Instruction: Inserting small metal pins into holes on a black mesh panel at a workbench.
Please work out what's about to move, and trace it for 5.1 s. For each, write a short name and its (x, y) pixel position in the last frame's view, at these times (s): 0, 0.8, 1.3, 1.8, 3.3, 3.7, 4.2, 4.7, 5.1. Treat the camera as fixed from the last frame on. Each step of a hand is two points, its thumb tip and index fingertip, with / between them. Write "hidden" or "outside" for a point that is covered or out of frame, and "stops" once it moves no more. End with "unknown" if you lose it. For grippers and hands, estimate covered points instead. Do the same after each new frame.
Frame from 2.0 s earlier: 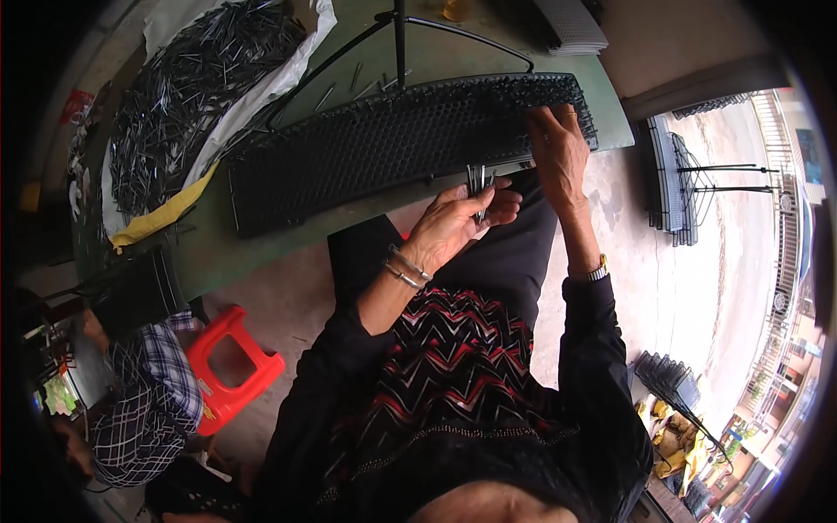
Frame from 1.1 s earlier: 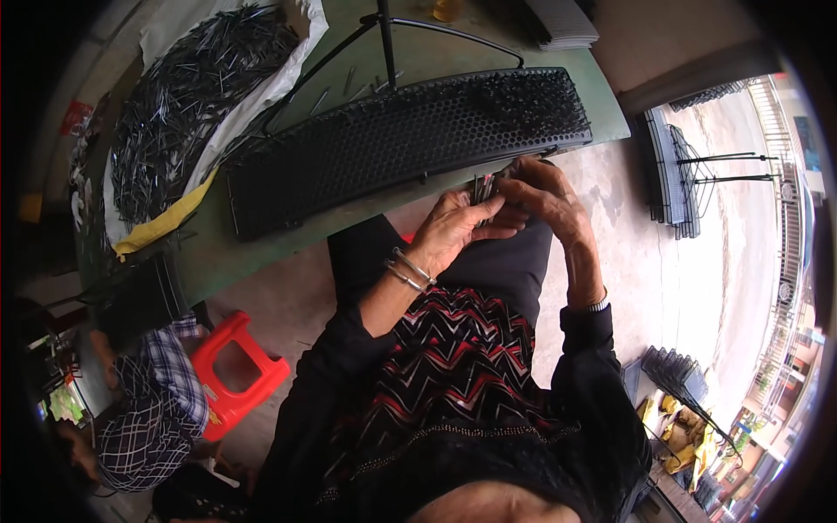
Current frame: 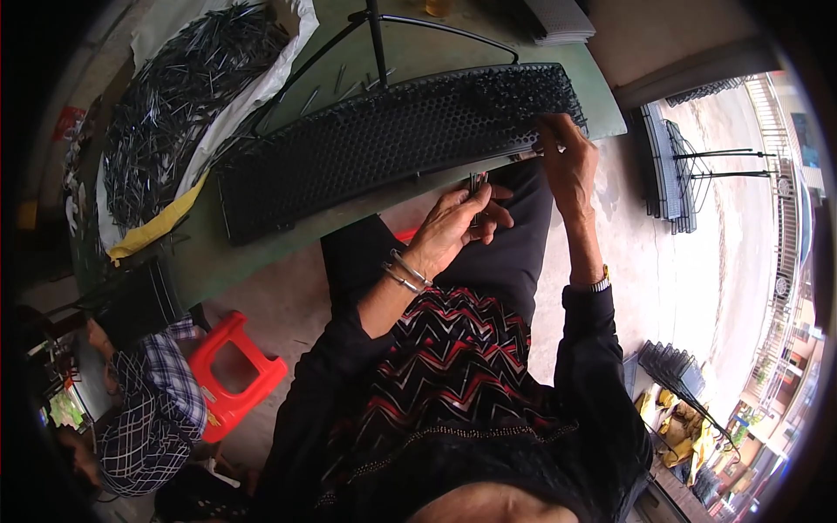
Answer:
small bunch of metal pins: (476, 187) (479, 193) (482, 192) (485, 194) (494, 185) (488, 183) (479, 173) (479, 178) (482, 186)
right hand: (544, 125)/(544, 118) (533, 126)/(530, 116) (537, 129)/(532, 119) (533, 129)/(531, 115) (510, 180)/(506, 186) (511, 177)/(507, 182) (546, 137)/(547, 130) (526, 129)/(527, 123) (497, 165)/(493, 163)

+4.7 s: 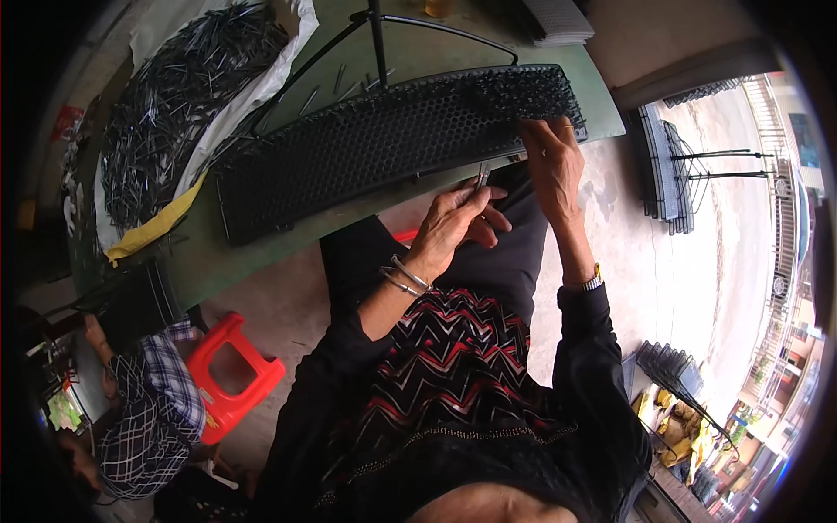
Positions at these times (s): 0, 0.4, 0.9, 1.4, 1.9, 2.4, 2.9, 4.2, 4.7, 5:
left hand: (485, 184)/(502, 194) (490, 191)/(505, 198) (493, 190)/(500, 192) (479, 189)/(491, 195) (474, 199)/(484, 203) (346, 161)/(380, 165) (228, 81)/(224, 100) (222, 70)/(201, 74) (212, 78)/(190, 82) (203, 82)/(201, 85)
right hand: (528, 130)/(529, 124) (500, 166)/(495, 164) (509, 164)/(506, 167) (523, 120)/(522, 117) (514, 117)/(513, 108) (480, 149)/(476, 145) (463, 146)/(457, 142) (478, 152)/(477, 155) stops

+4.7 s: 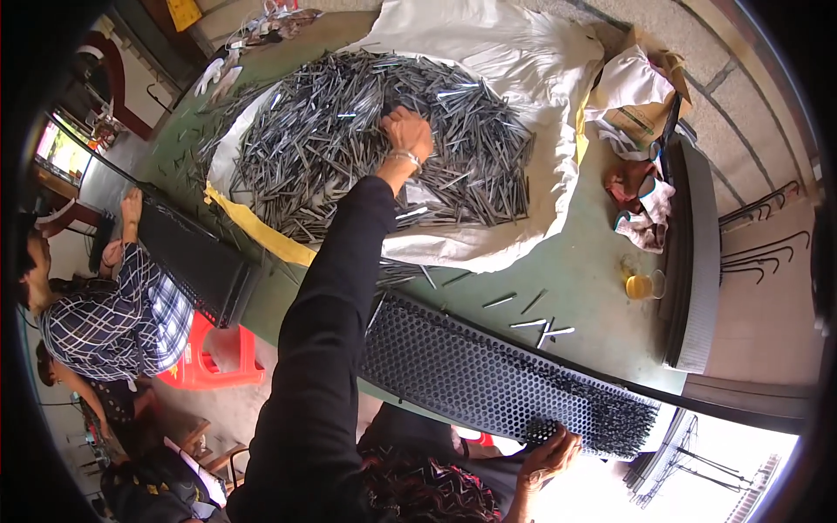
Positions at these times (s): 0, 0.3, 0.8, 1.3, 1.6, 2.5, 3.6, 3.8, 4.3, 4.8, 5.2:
large bunch of metal pins: hidden hidden hidden hidden hidden (428, 126) (386, 156) (388, 186) (357, 257) (357, 253) (337, 268)
left hand: (425, 138)/(405, 118) (415, 132)/(410, 130) (431, 174)/(423, 168) (471, 160)/(424, 154) (483, 174)/(449, 158) (435, 139)/(422, 135) (410, 169)/(407, 178) (400, 210)/(390, 208) (382, 257)/(364, 239) (378, 258)/(371, 255) (358, 265)/(356, 255)
right hand: (563, 432)/(559, 428) (562, 431)/(557, 428) (563, 427)/(560, 426) (558, 426)/(557, 424) (561, 427)/(557, 426) (562, 428)/(557, 424) (387, 209)/(416, 187) (346, 210)/(382, 182) (353, 226)/(354, 229) (343, 215)/(339, 220) (345, 243)/(346, 238)

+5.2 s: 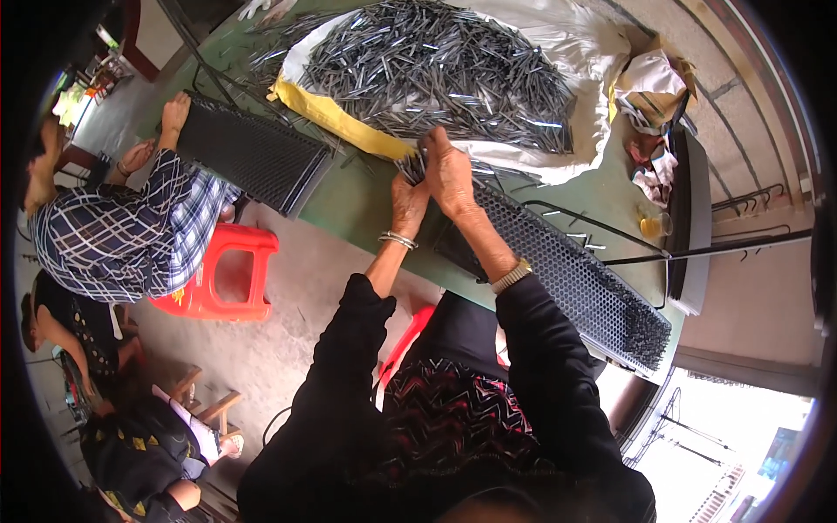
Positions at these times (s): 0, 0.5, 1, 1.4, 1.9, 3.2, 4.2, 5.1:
large bunch of metal pins: (413, 169) (411, 170) (414, 167) (418, 166) (421, 173) hidden (410, 190) (574, 318)
left hand: (436, 168)/(430, 161) (436, 172)/(429, 161) (434, 166)/(433, 171) (439, 169)/(436, 173) (438, 177)/(432, 173) (437, 194)/(430, 182) (407, 166)/(407, 171) (587, 339)/(581, 341)
right hand: (430, 145)/(430, 141) (422, 143)/(424, 139) (464, 152)/(473, 140) (464, 137)/(463, 134) (439, 160)/(441, 165) (418, 182)/(418, 165) (487, 183)/(471, 169) (602, 308)/(590, 298)

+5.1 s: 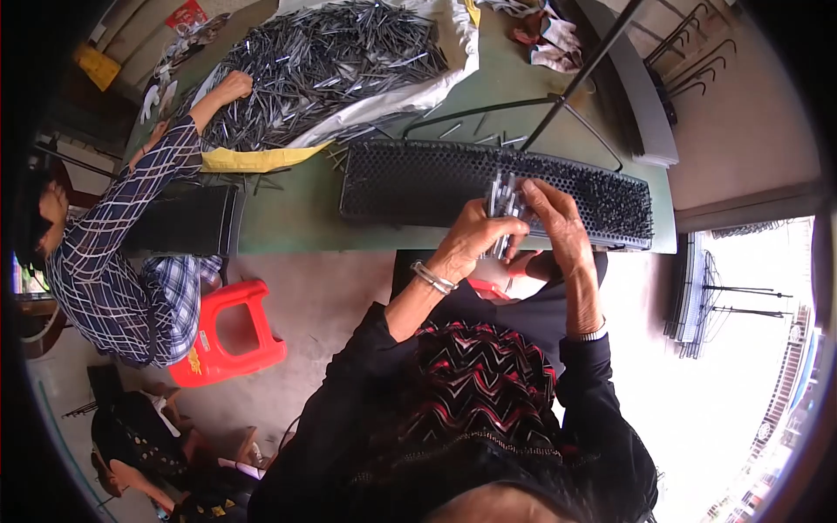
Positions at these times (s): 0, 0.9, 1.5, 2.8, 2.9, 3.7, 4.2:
large bunch of metal pins: (504, 213) (526, 240) (430, 245) (404, 247) (409, 244) (425, 229) (427, 229)
left hand: (524, 226)/(520, 232) (544, 250)/(543, 251) (453, 236)/(454, 241) (419, 237)/(421, 244) (424, 235)/(426, 242) (445, 217)/(446, 224) (447, 216)/(450, 220)
right hand: (528, 189)/(522, 188) (564, 196)/(552, 199) (456, 195)/(453, 206) (471, 136)/(474, 139) (471, 136)/(475, 139) (445, 149)/(453, 151) (451, 190)/(451, 191)

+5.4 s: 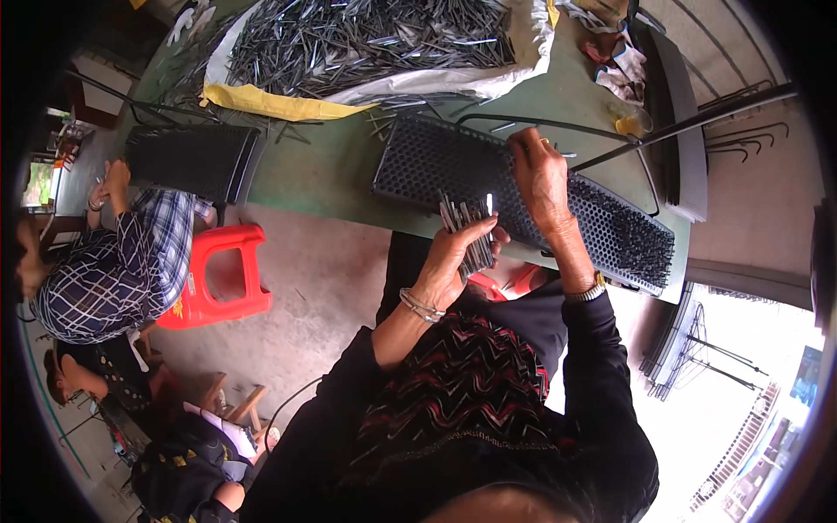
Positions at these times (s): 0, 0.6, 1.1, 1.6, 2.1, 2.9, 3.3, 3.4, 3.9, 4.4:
large bunch of metal pins: (471, 230) (474, 226) (476, 227) (477, 221) (477, 223) (480, 222) (485, 223) stops
left hand: (490, 220)/(495, 216) (493, 216)/(494, 221) (495, 208)/(502, 207) (497, 210)/(499, 208) (501, 209)/(506, 208) (506, 213)/(507, 211) (510, 211)/(512, 211) (510, 213)/(512, 213) (513, 218)/(512, 218) (512, 210)/(516, 209)
right hand: (514, 144)/(516, 139) (509, 162)/(510, 151) (538, 153)/(543, 150) (519, 154)/(521, 148) (529, 190)/(531, 186) (517, 197)/(520, 191) (555, 165)/(559, 163) (550, 159)/(554, 158) (522, 191)/(523, 187) (546, 160)/(551, 157)

